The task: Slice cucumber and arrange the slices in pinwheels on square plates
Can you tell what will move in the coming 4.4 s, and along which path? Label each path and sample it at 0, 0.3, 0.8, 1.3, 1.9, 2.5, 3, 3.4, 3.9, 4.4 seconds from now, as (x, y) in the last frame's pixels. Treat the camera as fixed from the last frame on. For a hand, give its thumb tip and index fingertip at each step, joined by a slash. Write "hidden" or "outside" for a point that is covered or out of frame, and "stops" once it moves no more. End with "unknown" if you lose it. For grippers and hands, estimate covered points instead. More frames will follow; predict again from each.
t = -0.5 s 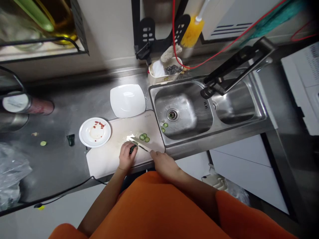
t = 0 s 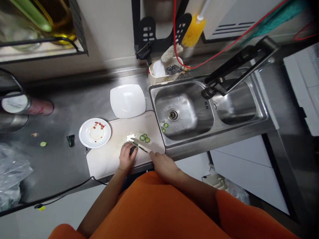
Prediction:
kitchen knife: (141, 147) (138, 144) (136, 141) (140, 144) (140, 145) (136, 142) (137, 142) (142, 144) (149, 146) (152, 153)
large dark green cucumber piece: (132, 150) (132, 150) (132, 150) (132, 150) (132, 150) (132, 151) (130, 152) (96, 159) stops
round cucumber slice: hidden hidden hidden hidden hidden hidden hidden (143, 146) (145, 146) (138, 137)
left hand: (135, 148)/(135, 146) (136, 148)/(135, 145) (136, 148)/(135, 145) (135, 149)/(135, 145) (135, 148)/(135, 146) (136, 148)/(135, 146) (134, 151)/(133, 147) (99, 157)/(94, 155) (145, 146)/(142, 142) (142, 138)/(139, 135)
right hand: (157, 159)/(152, 157) (154, 156)/(149, 154) (149, 152)/(144, 149) (155, 156)/(150, 153) (155, 157)/(150, 156) (149, 152)/(145, 151) (151, 152)/(146, 150) (154, 150)/(151, 144) (157, 148)/(152, 143) (163, 157)/(157, 150)

